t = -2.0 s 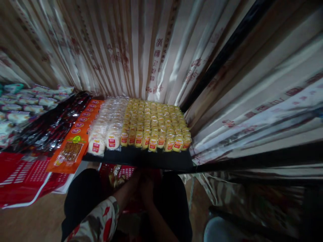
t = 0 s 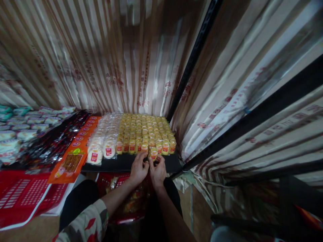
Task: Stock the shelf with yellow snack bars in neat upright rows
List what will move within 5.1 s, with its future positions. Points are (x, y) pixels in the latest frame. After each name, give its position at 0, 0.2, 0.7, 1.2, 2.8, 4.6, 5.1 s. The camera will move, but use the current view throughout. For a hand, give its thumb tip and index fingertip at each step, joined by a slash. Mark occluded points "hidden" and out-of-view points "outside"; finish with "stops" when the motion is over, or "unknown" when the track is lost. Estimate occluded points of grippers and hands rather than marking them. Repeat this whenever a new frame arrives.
right hand: (152, 158)/(157, 156) (151, 156)/(156, 156) (152, 155)/(156, 154) (155, 158)/(155, 152) (151, 160)/(152, 150) unknown

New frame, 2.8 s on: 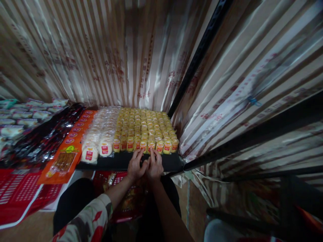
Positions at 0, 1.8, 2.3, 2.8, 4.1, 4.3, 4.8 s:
yellow snack bar with red label: hidden hidden hidden (130, 187) (132, 187) (130, 185) (131, 163)

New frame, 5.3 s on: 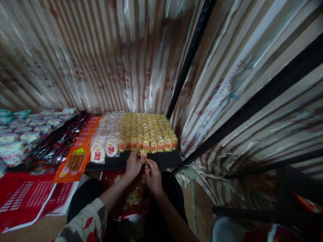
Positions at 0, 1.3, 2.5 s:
yellow snack bar with red label: (143, 156) (177, 146) (176, 147)
left hand: (142, 156)/(141, 152) (175, 150)/(174, 142) unknown
right hand: (148, 167)/(144, 160) (171, 160)/(172, 150) (172, 160)/(172, 152)

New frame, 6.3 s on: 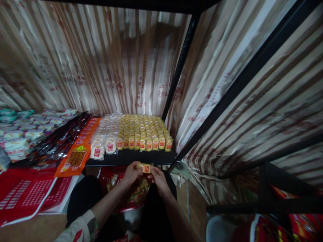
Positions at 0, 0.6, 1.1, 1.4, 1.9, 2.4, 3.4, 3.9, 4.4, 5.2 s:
yellow snack bar with red label: (145, 169) (160, 150) (164, 145) (164, 144) (163, 145) stops
left hand: (143, 168)/(142, 164) (159, 150)/(162, 145) (163, 146)/(165, 141) (162, 147)/(165, 141) (160, 157)/(165, 150) (157, 159)/(163, 152) unknown
right hand: (150, 167)/(148, 169) (164, 162)/(161, 155) (166, 157)/(165, 148) (166, 157)/(164, 148) (169, 156)/(171, 146) (168, 155)/(168, 146) unknown

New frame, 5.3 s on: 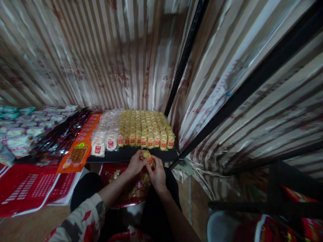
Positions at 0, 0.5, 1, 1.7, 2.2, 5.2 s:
yellow snack bar with red label: (148, 159) (157, 146) stops
left hand: (147, 160)/(146, 154) (155, 148)/(156, 141) (155, 149)/(157, 140) (151, 158)/(156, 147) (153, 156)/(158, 147) (128, 179)/(132, 169)
right hand: (148, 163)/(150, 157) (161, 156)/(161, 148) (161, 156)/(160, 147) (165, 153)/(164, 145) (165, 154)/(165, 145) unknown

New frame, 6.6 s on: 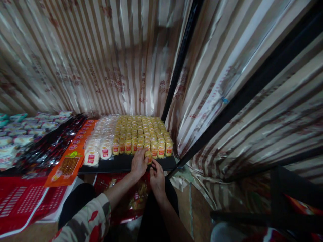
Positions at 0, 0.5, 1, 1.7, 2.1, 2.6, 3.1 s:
yellow snack bar with red label: (148, 156) (148, 153) (148, 152) stops
left hand: (146, 157)/(148, 150) (146, 155)/(149, 148) (146, 153)/(148, 147) (144, 156)/(146, 150) (132, 154)/(133, 148) (132, 149)/(134, 144) (131, 153)/(130, 147)
right hand: (152, 169)/(152, 160) (150, 167)/(149, 158) (149, 166)/(148, 157) (149, 167)/(149, 158) (137, 167)/(136, 156) (141, 160)/(139, 151) (141, 161)/(139, 153)

